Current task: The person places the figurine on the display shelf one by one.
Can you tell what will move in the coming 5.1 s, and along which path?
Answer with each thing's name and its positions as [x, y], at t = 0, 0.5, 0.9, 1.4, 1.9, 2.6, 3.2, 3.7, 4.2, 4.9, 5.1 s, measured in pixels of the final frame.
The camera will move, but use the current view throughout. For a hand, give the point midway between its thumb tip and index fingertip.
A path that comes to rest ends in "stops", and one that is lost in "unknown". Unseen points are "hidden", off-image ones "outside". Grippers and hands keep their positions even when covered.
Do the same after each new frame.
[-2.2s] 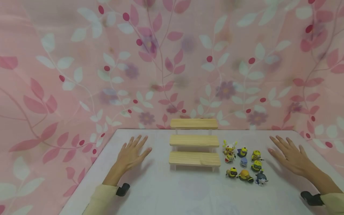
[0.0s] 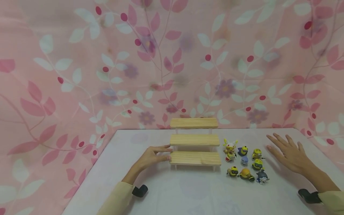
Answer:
gray and white cat figurine: [262, 176] [262, 176] [262, 176] [262, 176] [262, 176] [262, 176] [262, 177] [262, 176] [265, 175] [263, 170] [260, 166]
right hand: [268, 142] [268, 143] [267, 144] [267, 153] [266, 165] [264, 175] [263, 179] [262, 179] [264, 177] [262, 171] [258, 168]

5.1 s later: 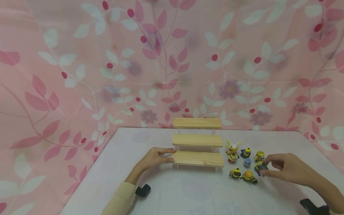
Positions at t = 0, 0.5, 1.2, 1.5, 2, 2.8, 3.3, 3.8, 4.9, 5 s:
gray and white cat figurine: [263, 169] [250, 162] [232, 153] [224, 151] [213, 149] [198, 148] [189, 149] [183, 150] [180, 153] [180, 153]
right hand: [262, 171] [250, 164] [231, 156] [224, 154] [213, 152] [197, 150] [188, 151] [182, 152] [178, 156] [178, 155]

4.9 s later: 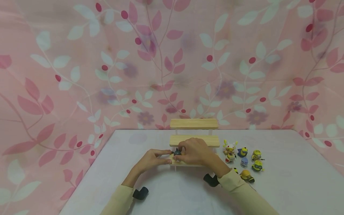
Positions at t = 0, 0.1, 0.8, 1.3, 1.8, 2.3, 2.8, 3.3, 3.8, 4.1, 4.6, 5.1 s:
right hand: [176, 157] [175, 157] [177, 155] [185, 155] [192, 156] [199, 156] [207, 158] [214, 159] [222, 163] [226, 165] [233, 168] [238, 171]

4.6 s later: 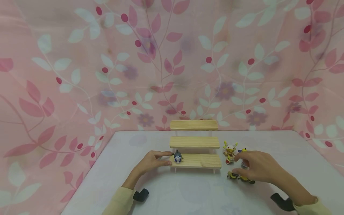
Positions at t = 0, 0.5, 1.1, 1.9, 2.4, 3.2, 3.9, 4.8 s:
minion figurine with orange hat: [246, 178] [246, 178] [246, 178] [246, 176] [248, 174] [246, 168] [232, 162] [217, 158]
right hand: [233, 169] [238, 172] [243, 178] [245, 180] [246, 179] [244, 170] [231, 164] [216, 160]

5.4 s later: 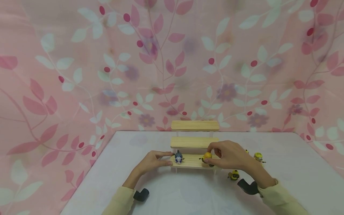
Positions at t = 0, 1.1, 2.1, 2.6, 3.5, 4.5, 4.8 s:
minion figurine with orange hat: [207, 158] [197, 158] stops
right hand: [206, 160] [195, 160] [193, 161] [196, 160] [206, 163] [222, 171] [226, 173]

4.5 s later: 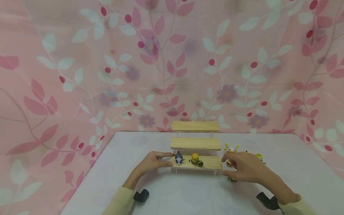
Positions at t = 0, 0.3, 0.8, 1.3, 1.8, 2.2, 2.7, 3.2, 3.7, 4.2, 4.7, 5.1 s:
yellow minion figurine with dark goggles: [233, 179] [233, 179] [233, 179] [233, 179] [235, 177] [236, 176] [237, 172] [236, 166] [231, 161] [227, 159] [221, 158] [216, 159]
right hand: [222, 171] [226, 173] [228, 175] [232, 178] [233, 178] [235, 179] [236, 175] [235, 169] [230, 163] [226, 162] [221, 161] [216, 162]

